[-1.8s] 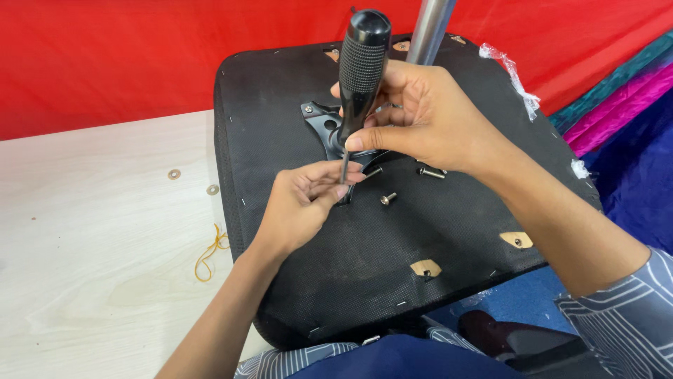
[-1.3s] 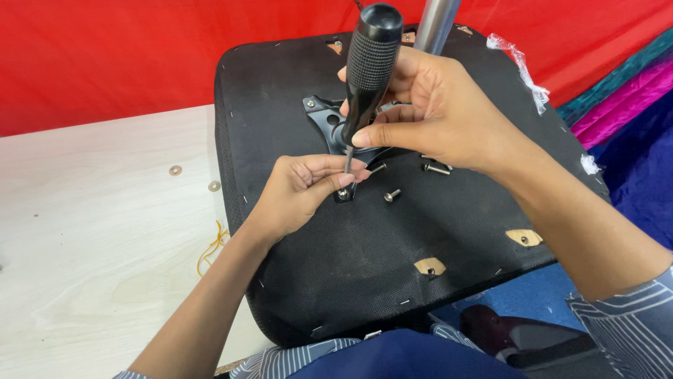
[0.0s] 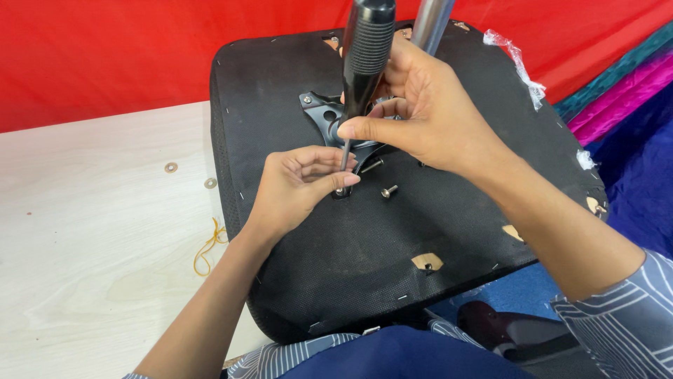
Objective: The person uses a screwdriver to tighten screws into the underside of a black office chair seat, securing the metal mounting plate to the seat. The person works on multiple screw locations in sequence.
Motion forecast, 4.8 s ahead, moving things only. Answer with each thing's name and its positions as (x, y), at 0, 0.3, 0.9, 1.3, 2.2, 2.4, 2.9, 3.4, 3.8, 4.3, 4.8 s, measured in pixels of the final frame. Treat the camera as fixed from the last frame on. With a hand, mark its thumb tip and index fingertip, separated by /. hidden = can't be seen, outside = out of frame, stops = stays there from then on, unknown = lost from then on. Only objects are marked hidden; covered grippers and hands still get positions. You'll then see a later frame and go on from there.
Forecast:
black-handled screwdriver: (362, 77) (362, 77) (346, 73) (353, 78) (372, 85) (372, 84) (345, 88) (351, 83) (349, 82) (346, 87) (355, 78)
left hand: (349, 179)/(348, 160) (343, 171)/(350, 160) (342, 170)/(355, 161) (347, 175)/(345, 156) (342, 170)/(353, 161) (343, 170)/(356, 162) (343, 170)/(354, 169) (341, 169)/(354, 167) (339, 167)/(354, 168) (340, 172)/(351, 171) (336, 173)/(350, 165)
right hand: (346, 135)/(341, 52) (354, 134)/(336, 79) (345, 135)/(331, 88) (348, 141)/(341, 98) (351, 145)/(333, 80) (359, 136)/(328, 76) (341, 146)/(317, 90) (349, 138)/(336, 93) (334, 143)/(332, 72) (347, 142)/(330, 96) (331, 129)/(356, 71)

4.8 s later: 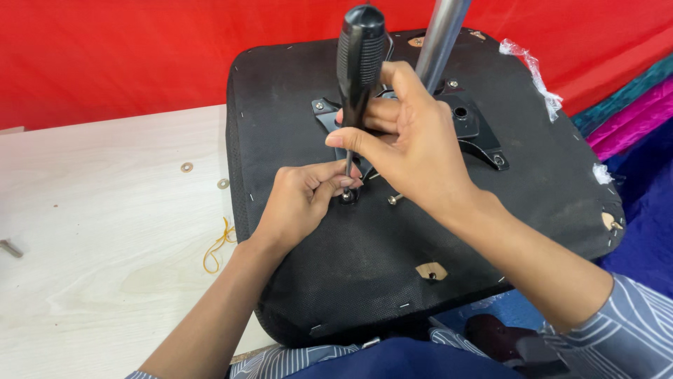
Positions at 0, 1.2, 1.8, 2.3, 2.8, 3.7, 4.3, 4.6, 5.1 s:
black-handled screwdriver: (356, 88) (383, 91) (364, 101) (385, 104) (371, 101) (368, 94) (362, 91) (370, 85) (438, 75)
left hand: (341, 179)/(355, 171) (338, 185)/(354, 168) (348, 185)/(355, 178) (348, 186)/(356, 169) (353, 177)/(361, 171) (348, 179)/(357, 161) (349, 178)/(360, 172) (348, 180)/(357, 167) (372, 180)/(363, 151)
right hand: (333, 137)/(358, 81) (318, 75)/(350, 118) (334, 148)/(375, 128) (323, 110)/(360, 132) (335, 143)/(355, 138) (312, 102)/(344, 124) (323, 127)/(368, 123) (316, 112)/(363, 118) (399, 52)/(440, 78)

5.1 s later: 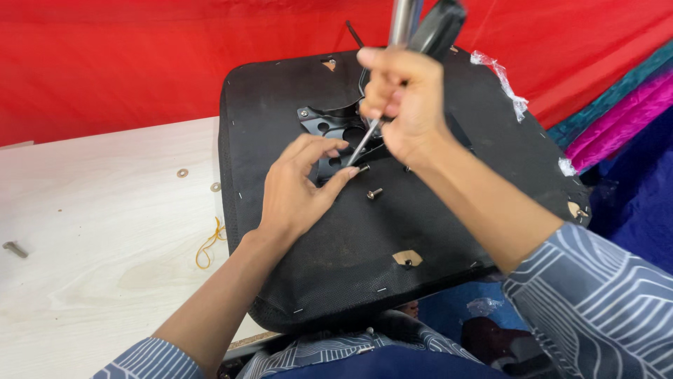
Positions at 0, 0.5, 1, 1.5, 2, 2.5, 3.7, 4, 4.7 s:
black-handled screwdriver: (405, 76) (545, 73) (574, 71) (573, 72) (567, 62) (564, 64) (522, 57) (518, 56) (528, 62)
black chair seat with metal mounting plate and post: (384, 179) (385, 176) (401, 164) stops
silver screw: (363, 169) (363, 169) (474, 128) (467, 144) (470, 154) (470, 151) (466, 154) (471, 148) (472, 149)
left hand: (351, 173)/(342, 147) (362, 170)/(353, 166) (471, 132)/(487, 104) (470, 149)/(473, 140) (474, 161)/(476, 150) (471, 156)/(478, 127) (471, 158)/(476, 134) (472, 153)/(469, 130) (482, 158)/(479, 135)
right hand: (369, 56)/(407, 79) (557, 19)/(575, 49) (558, 28)/(592, 55) (555, 28)/(590, 56) (543, 29)/(583, 56) (532, 30)/(559, 54) (504, 80)/(511, 35) (495, 86)/(504, 41) (495, 92)/(503, 69)

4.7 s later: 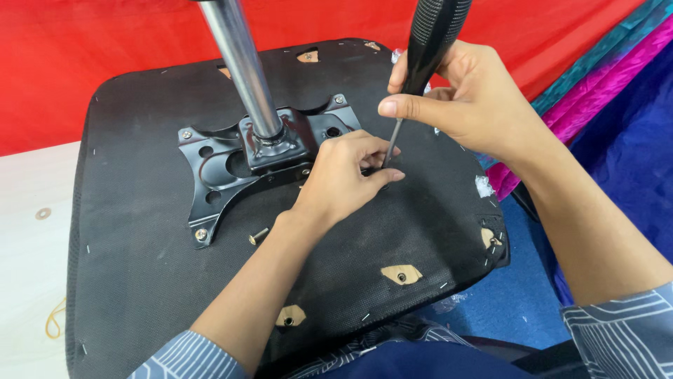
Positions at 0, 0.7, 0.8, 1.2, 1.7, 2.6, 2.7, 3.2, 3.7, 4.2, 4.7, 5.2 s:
black-handled screwdriver: (417, 74) (417, 63) (418, 60) (416, 62) (423, 58) (396, 58) (401, 57) (413, 56) (415, 56) (438, 64) (426, 63) (426, 55)
left hand: (396, 180)/(391, 154) (395, 167)/(395, 150) (394, 169)/(396, 151) (398, 164)/(397, 149) (402, 163)/(399, 142) (388, 157)/(395, 142) (386, 160)/(394, 144) (396, 164)/(400, 150) (399, 159)/(405, 146) (398, 162)/(406, 151) (404, 166)/(406, 147) (397, 155)/(409, 150)
right hand: (387, 111)/(393, 83) (388, 118)/(389, 76) (398, 112)/(388, 59) (391, 118)/(387, 74) (403, 113)/(395, 67) (393, 109)/(380, 63) (392, 110)/(382, 60) (396, 106)/(384, 56) (407, 108)/(395, 60) (413, 118)/(402, 61) (406, 118)/(397, 72) (408, 110)/(391, 68)

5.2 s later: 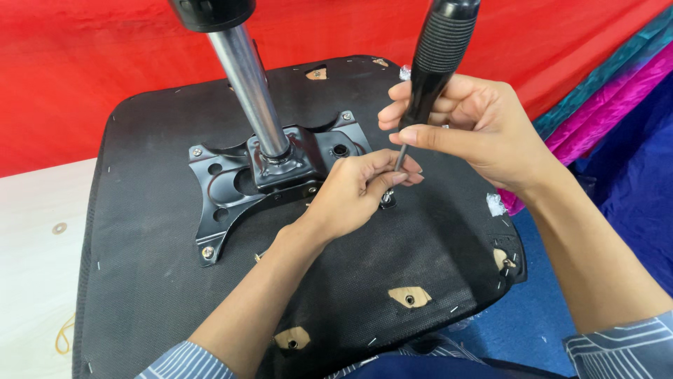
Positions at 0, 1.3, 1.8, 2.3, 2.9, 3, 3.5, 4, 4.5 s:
black-handled screwdriver: (429, 81) (431, 84) (422, 82) (422, 83) (405, 81) (412, 81) (417, 87) (408, 85) (395, 85)
left hand: (402, 175)/(414, 170) (400, 180)/(411, 166) (398, 176)/(407, 161) (398, 174)/(409, 161) (398, 176)/(408, 160) (401, 179)/(407, 158) (402, 178)/(411, 169) (398, 173)/(405, 162) (397, 177)/(400, 161)
right hand: (411, 133)/(395, 93) (416, 136)/(396, 81) (406, 133)/(394, 85) (402, 137)/(390, 85) (404, 134)/(394, 84) (398, 138)/(392, 86) (401, 142)/(394, 96) (406, 136)/(390, 92) (398, 138)/(386, 92)

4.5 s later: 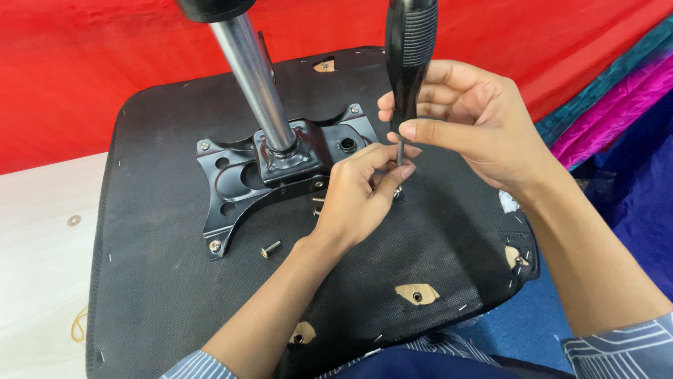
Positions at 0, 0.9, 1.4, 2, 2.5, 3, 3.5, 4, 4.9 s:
black-handled screwdriver: (407, 74) (435, 78) (415, 75) (427, 75) (414, 74) (437, 73) (427, 72) (438, 75) (419, 75)
right hand: (409, 129)/(398, 81) (417, 127)/(406, 74) (413, 130)/(406, 69) (419, 129)/(403, 70) (416, 119)/(406, 56) (405, 125)/(405, 70) (412, 122)/(407, 69) (415, 124)/(403, 79) (416, 126)/(405, 81)

